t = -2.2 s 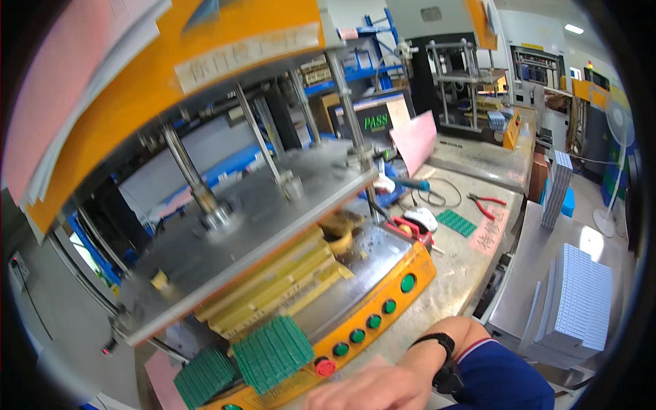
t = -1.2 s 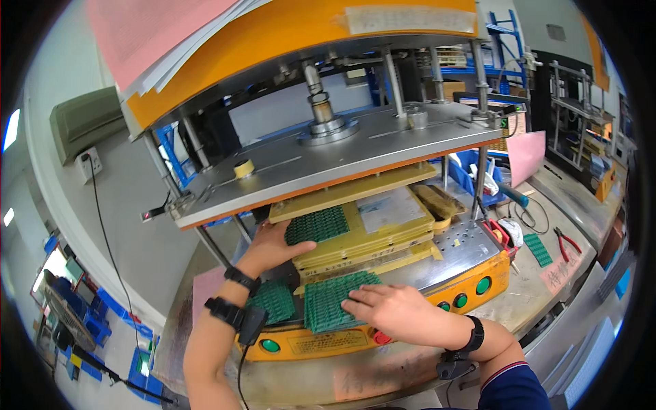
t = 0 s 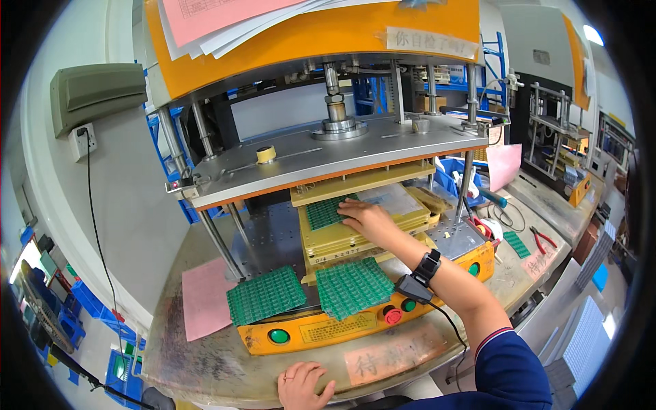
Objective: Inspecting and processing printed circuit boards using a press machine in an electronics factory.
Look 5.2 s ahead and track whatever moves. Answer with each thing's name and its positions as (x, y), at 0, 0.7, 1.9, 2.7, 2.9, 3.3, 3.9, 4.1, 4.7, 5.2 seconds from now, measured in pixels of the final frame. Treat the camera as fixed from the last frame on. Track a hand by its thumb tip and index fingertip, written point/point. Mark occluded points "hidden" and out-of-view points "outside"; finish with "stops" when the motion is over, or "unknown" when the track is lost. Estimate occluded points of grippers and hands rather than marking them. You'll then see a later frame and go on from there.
green circuit board: (331, 211) (330, 211) hidden (339, 210) (329, 214) (279, 239) (264, 295) stops
green circuit board: (354, 287) (354, 287) (354, 287) (354, 287) (353, 283) (372, 260) (328, 212) (327, 212) (327, 212) (334, 212)
left hand: (330, 381)/(322, 372) (331, 381)/(322, 371) (301, 366)/(294, 364) (332, 239)/(321, 224) (327, 232)/(315, 200) (284, 265)/(266, 230) (311, 378)/(302, 366) (308, 377)/(296, 365) (309, 377)/(299, 367) (301, 370)/(294, 365)
right hand: (346, 222)/(341, 211) (341, 223)/(340, 215) (358, 306)/(341, 292) (368, 307)/(357, 290) (370, 303)/(358, 288) (388, 277)/(377, 262) (337, 224)/(332, 211) (336, 225)/(331, 212) (333, 222)/(330, 212) (331, 256)/(335, 239)

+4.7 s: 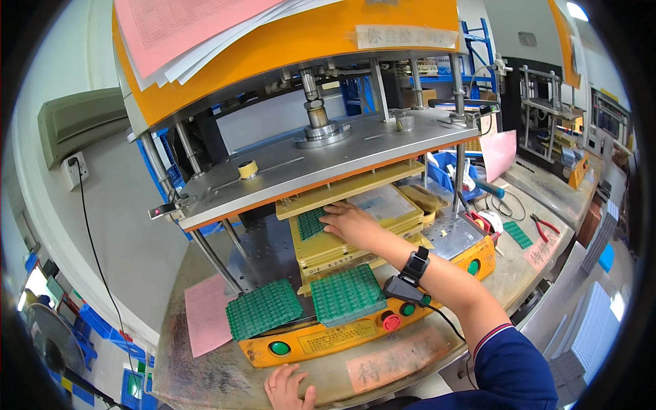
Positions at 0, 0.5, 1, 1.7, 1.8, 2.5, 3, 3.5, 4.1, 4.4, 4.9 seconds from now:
green circuit board: (319, 221) (325, 221) (325, 221) (326, 221) (326, 221) (327, 221) (306, 229) (267, 308) stops
green circuit board: (346, 292) (346, 292) (346, 292) (346, 292) (346, 292) (346, 292) (346, 292) (348, 293) (328, 220) (320, 221) (320, 221)
left hand: (313, 386)/(302, 376) (304, 380)/(297, 374) (290, 370)/(281, 364) (273, 375)/(268, 369) (292, 373)/(285, 365) (322, 243)/(307, 221) (303, 251)/(288, 220) (281, 363)/(270, 342) (334, 393)/(327, 385) stops
right hand: (325, 231)/(323, 221) (325, 265)/(328, 248) (328, 333)/(332, 320) (325, 331)/(328, 323) (331, 329)/(334, 320) (361, 309)/(354, 297) (365, 316)/(359, 293) (369, 320)/(352, 283) (344, 231)/(336, 219) (336, 229)/(328, 218) (331, 230)/(328, 220)

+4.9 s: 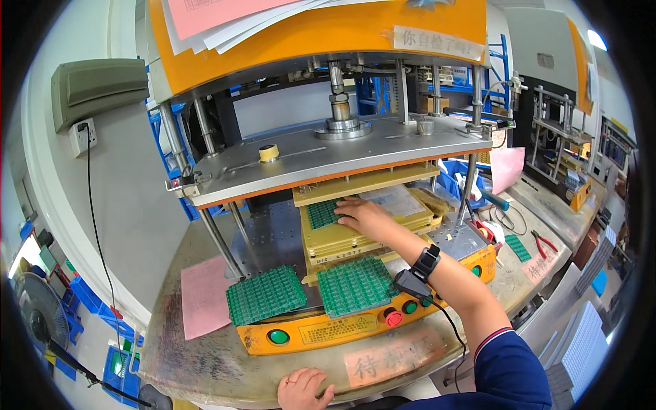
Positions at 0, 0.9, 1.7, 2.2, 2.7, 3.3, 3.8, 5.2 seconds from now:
green circuit board: (330, 212) (342, 213) (342, 213) (342, 213) (330, 210) (270, 296) stops
green circuit board: (357, 285) (357, 285) (357, 285) (357, 285) (356, 274) (346, 211) (331, 211) (345, 213)
left hand: (330, 385)/(323, 377) (298, 365)/(287, 358) (298, 367)/(290, 365) (329, 249)/(323, 237) (328, 226)/(314, 194) (302, 369)/(293, 351) (311, 376)/(307, 370) (300, 366)/(287, 357)
right hand: (340, 222)/(337, 212) (368, 305)/(354, 288) (359, 320)/(345, 286) (370, 313)/(357, 281) (370, 290)/(363, 276) (354, 230)/(353, 214) (339, 223)/(337, 209) (366, 315)/(356, 291)

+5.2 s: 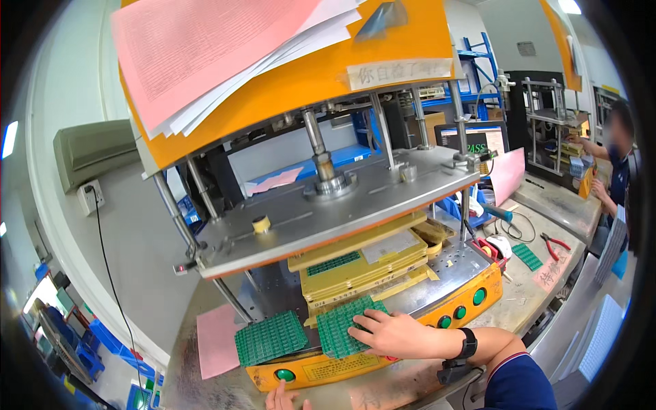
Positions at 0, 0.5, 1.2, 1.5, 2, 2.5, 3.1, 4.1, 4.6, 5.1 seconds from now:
green circuit board: (333, 263) (333, 263) (333, 263) (328, 256) (269, 320) (275, 336) stops
green circuit board: (351, 326) (351, 326) (351, 326) (353, 321) (355, 296) (326, 255) (323, 257) hidden hidden (332, 257)
left hand: (309, 400)/(296, 392) (305, 399)/(300, 398) (323, 300)/(318, 289) (328, 273)/(316, 243) (271, 341)/(252, 312) (319, 406)/(316, 401) unknown
right hand: (366, 350)/(353, 329) (366, 350)/(353, 328) (378, 338)/(363, 323) (381, 328)/(362, 315) (378, 311)/(367, 297) (343, 263)/(336, 252) (338, 265)/(333, 254) (358, 359)/(354, 341) (362, 354)/(355, 336) (361, 342)/(352, 307)

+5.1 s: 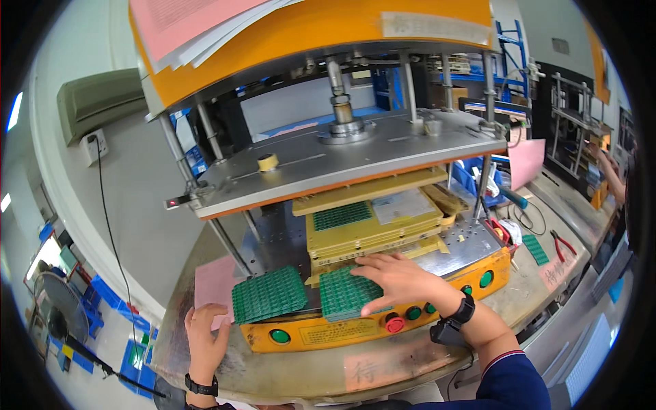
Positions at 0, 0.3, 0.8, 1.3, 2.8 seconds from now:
green circuit board: (341, 216) (341, 216) (331, 210) (270, 293) (270, 293)
green circuit board: (352, 290) (352, 290) (352, 290) (347, 274) (337, 211)
left hand: (228, 322)/(224, 314) (320, 250)/(311, 234) (325, 229)/(314, 200) (260, 331)/(245, 302) (324, 379)/(319, 374)
right hand: (364, 309)/(358, 270) (369, 316)/(348, 274) (367, 316)/(353, 286) (379, 277)/(368, 265) (345, 224)/(345, 211)

